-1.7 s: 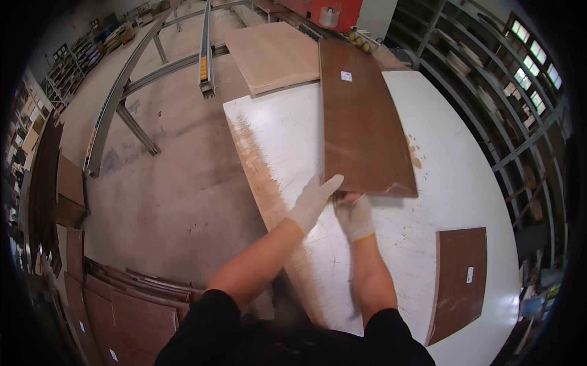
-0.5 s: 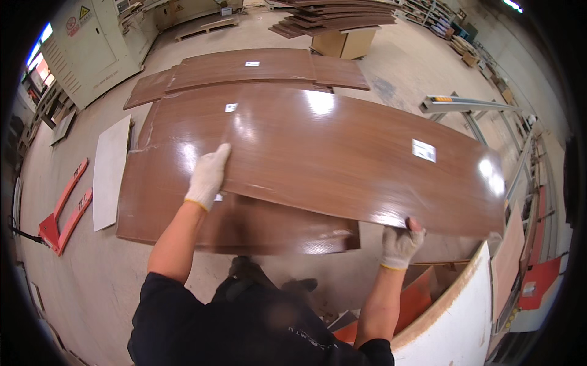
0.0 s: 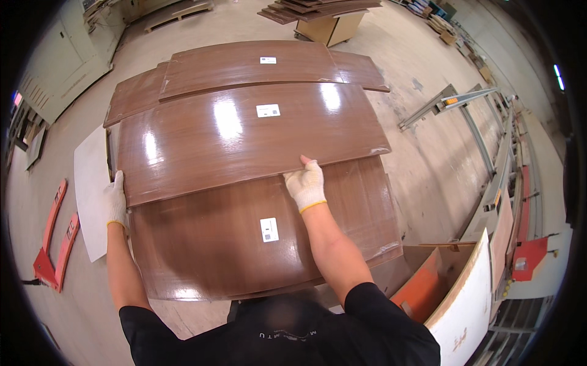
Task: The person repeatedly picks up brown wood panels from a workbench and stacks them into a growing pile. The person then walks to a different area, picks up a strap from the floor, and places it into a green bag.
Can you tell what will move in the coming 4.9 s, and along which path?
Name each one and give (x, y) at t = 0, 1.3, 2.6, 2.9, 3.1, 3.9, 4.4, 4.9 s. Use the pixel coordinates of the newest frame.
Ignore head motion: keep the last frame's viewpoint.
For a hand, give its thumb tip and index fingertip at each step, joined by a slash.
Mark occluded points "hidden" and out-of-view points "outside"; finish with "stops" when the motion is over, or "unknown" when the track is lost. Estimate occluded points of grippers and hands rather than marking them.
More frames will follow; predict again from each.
long brown wood panel: (252, 135) (352, 141) stops
long brown wood panel: hidden hidden (454, 309) (431, 327) (435, 322) (425, 306) (410, 301) (415, 306)
black-handled snips: hidden hidden hidden hidden (389, 326) (375, 341) (364, 351) (384, 335)
left hand: (119, 169)/(126, 188) (161, 176)/(144, 162) (460, 300)/(453, 301) (446, 306)/(445, 299) (442, 292)/(432, 291) (420, 292)/(414, 292) (414, 284)/(412, 281) (415, 292)/(405, 290)
right hand: (303, 156)/(301, 148) (322, 178)/(322, 169) (450, 308)/(449, 305) (424, 323)/(422, 318) (371, 338)/(366, 336) (339, 326)/(337, 329) (356, 358)/(365, 350) (379, 351)/(383, 346)

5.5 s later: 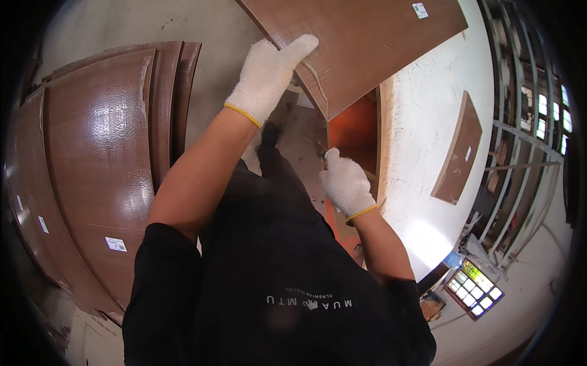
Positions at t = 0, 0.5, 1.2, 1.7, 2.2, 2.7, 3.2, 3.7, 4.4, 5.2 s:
long brown wood panel: (358, 41) (347, 57) (170, 143) (104, 241) (67, 136) stops
long brown wood panel: hidden hidden hidden outside outside outside outside outside hidden (26, 243)
black-handled snips: (324, 154) (357, 119) (344, 134) (319, 162) hidden hidden hidden hidden hidden hidden
left hand: (314, 41)/(307, 55) (303, 60)/(304, 57) (146, 311)/(128, 284) (164, 333)/(163, 325) (130, 330)/(133, 329) (152, 131)/(145, 117) outside outside (84, 312)/(77, 297) (108, 255)/(105, 270)
right hand: (328, 168)/(336, 163) (339, 117)/(342, 118) (352, 55)/(330, 33) (137, 175)/(132, 166) (257, 105)/(248, 105) (455, 53)/(448, 53) (422, 15)/(423, 11) (444, 13)/(433, 2) unknown

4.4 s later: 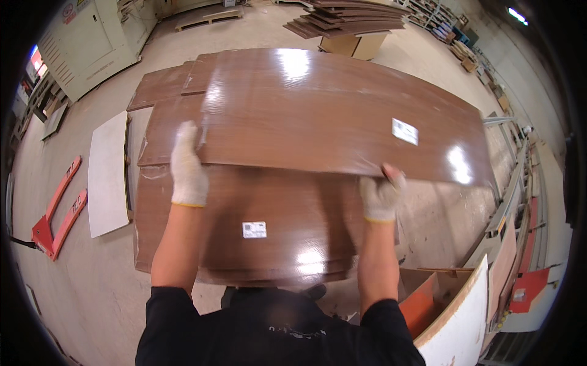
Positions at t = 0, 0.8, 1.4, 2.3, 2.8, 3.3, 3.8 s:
long brown wood panel: (339, 114) (263, 69) stops
long brown wood panel: hidden hidden hidden (489, 329) (488, 332) (470, 346) (456, 337)
left hand: (192, 134)/(200, 126) (229, 191)/(206, 173) (231, 192)/(207, 174) (419, 283)/(428, 277) (429, 330)/(439, 324) (462, 326)/(457, 329) (469, 300)/(467, 294)
right hand: (386, 170)/(391, 152) (258, 75)/(265, 69) (265, 127)/(262, 130) (436, 364)/(434, 363) (468, 340)/(467, 338) (449, 328)/(452, 326) (439, 351)/(441, 343)

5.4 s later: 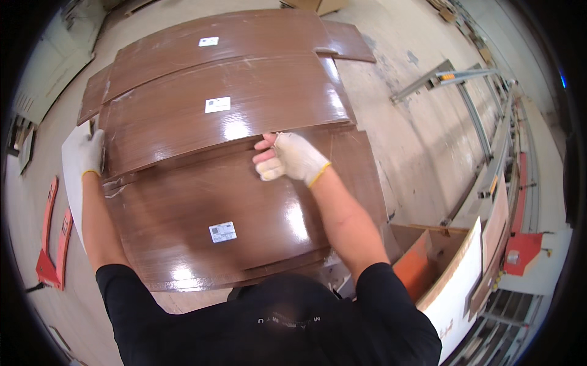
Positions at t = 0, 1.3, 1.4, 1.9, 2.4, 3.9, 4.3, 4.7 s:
long brown wood panel: (225, 105) hidden hidden hidden (244, 94) stops
long brown wood panel: (491, 256) (478, 308) (478, 313) (472, 309) (457, 250) (339, 194) stops
left hand: (100, 130)/(94, 137) (445, 299)/(447, 293) (453, 304)/(450, 302) (456, 277)/(451, 277) (409, 212)/(397, 208) (108, 214)/(97, 206) (289, 176)/(281, 158) (389, 221)/(393, 209)
right hand: (269, 135)/(263, 145) (442, 320)/(442, 323) (438, 316)/(440, 317) (451, 322)/(455, 311) (449, 292)/(453, 277) (346, 265)/(344, 266) (431, 313)/(432, 309) (452, 305)/(452, 302)

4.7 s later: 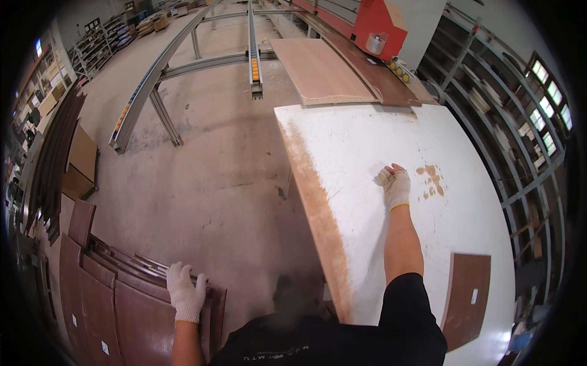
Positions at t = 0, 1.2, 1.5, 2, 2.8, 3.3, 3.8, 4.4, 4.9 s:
long brown wood panel: (376, 73) (386, 133) (356, 152) (224, 176) (76, 328) (78, 325) (77, 320) (71, 304) (71, 304)
left hand: (198, 279)/(187, 272) (360, 175)/(361, 181) (290, 172)/(302, 169) (139, 252)/(146, 239) outside outside outside outside (136, 362)/(128, 359)
right hand: (396, 168)/(393, 164) (352, 194)/(354, 183) (405, 170)/(388, 160) (324, 135)/(309, 128) (82, 320)/(76, 309) (76, 321)/(74, 313) (78, 319)/(78, 316) (206, 335)/(210, 323) (459, 299)/(464, 293)

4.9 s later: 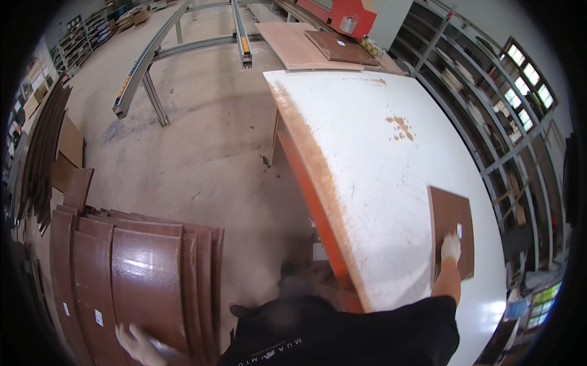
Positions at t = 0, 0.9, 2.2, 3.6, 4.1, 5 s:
small square brown wood panel: (341, 48) (341, 48) (361, 75) (450, 237) (452, 226) (452, 226)
left hand: (131, 325)/(122, 325) (300, 122)/(298, 113) (300, 126)/(299, 112) (334, 205)/(333, 186) (333, 199)/(335, 185) (310, 125)/(308, 117)
right hand: (445, 235)/(449, 232) (372, 133)/(377, 129) (364, 93)/(365, 92) (461, 283)/(462, 279) (442, 226)/(439, 223) (371, 83)/(368, 88)

